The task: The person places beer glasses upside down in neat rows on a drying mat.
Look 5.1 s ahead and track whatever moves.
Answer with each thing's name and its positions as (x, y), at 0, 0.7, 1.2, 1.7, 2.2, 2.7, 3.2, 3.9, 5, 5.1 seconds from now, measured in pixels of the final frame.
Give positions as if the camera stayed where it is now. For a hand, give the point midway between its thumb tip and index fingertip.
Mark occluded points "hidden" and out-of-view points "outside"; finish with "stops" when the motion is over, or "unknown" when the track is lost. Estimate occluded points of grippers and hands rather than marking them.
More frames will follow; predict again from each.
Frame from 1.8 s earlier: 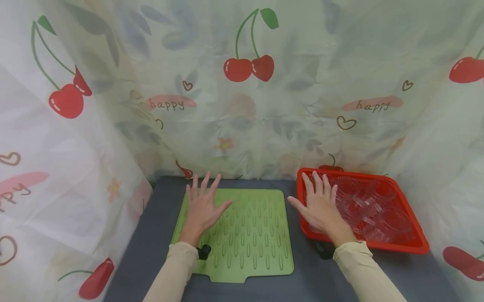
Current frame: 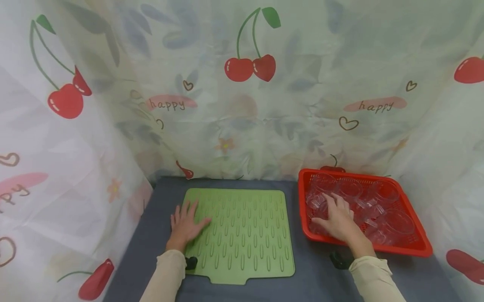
clear glass beer mug with handle: (328, 216) (328, 216) (326, 216) (326, 214) (327, 211) (325, 205) (317, 197) (296, 193) (263, 180) (260, 180)
right hand: (315, 206) (315, 209) (316, 206) (316, 205) (320, 202) (321, 196) (320, 185) (305, 179) (278, 173) (273, 174)

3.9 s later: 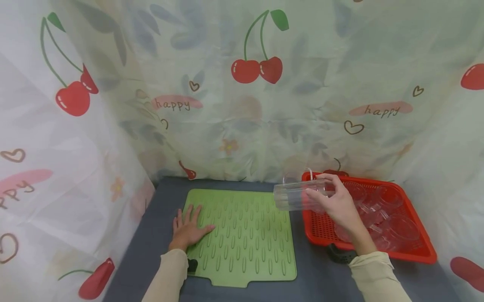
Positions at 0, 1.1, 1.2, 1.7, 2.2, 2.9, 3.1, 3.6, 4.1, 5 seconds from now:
clear glass beer mug with handle: (302, 195) (269, 182) (265, 182) (247, 185) (231, 186) (218, 191) (218, 192) (213, 196) stops
right hand: (309, 182) (282, 175) (277, 176) (260, 178) (246, 178) (231, 183) (231, 185) (226, 187) stops

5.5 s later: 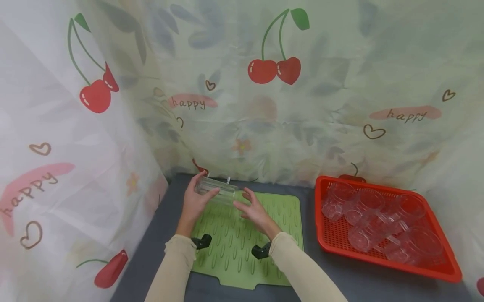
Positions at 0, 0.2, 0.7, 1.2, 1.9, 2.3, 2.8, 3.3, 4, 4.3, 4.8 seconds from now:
left hand: (214, 179) (216, 178) (217, 180) (220, 181) (221, 182) (223, 183) (225, 181) (219, 179) (210, 191) (210, 198) (210, 207)

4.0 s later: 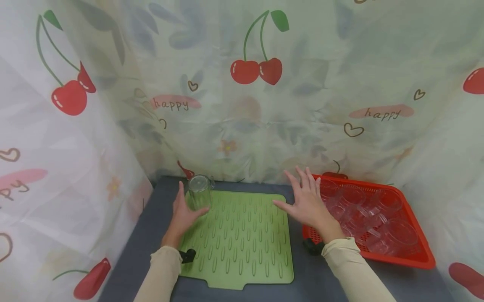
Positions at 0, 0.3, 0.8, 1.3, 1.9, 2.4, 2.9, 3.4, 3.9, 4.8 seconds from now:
left hand: (197, 193) (196, 200) (197, 208) (203, 217) stops
right hand: (278, 185) (283, 184) (293, 183) (304, 181) (308, 181) (310, 183) (312, 188) (314, 188) (315, 189) (316, 182)

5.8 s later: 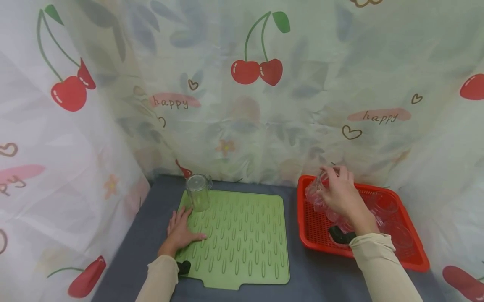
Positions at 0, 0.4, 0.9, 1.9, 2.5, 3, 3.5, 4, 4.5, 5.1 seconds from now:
clear glass beer mug with handle: (321, 187) (318, 182) (307, 181) (283, 182) (268, 186) (257, 193) (250, 201) (249, 203) (243, 207) (239, 208)
right hand: (317, 179) (315, 177) (309, 176) (291, 178) (279, 185) (270, 189) (262, 196) (260, 197) (255, 201) (250, 203)

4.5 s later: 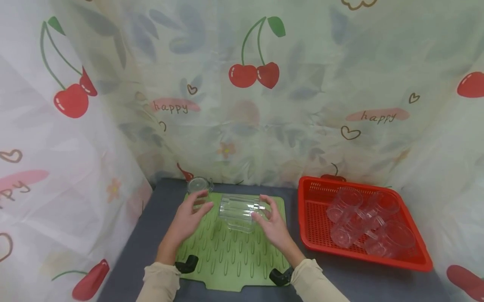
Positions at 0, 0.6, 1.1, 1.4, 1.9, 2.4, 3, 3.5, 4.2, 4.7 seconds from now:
clear glass beer mug with handle: (244, 208) (238, 209) (236, 210) (236, 210) (236, 211) (235, 209) (233, 199) (230, 195) stops
left hand: (213, 195) (221, 189) (223, 189) (225, 190) (231, 194) (234, 192) (238, 186) stops
right hand: (255, 202) (250, 204) (247, 204) (246, 205) (247, 206) (247, 208) (260, 208) (266, 203) (287, 192) (304, 190)

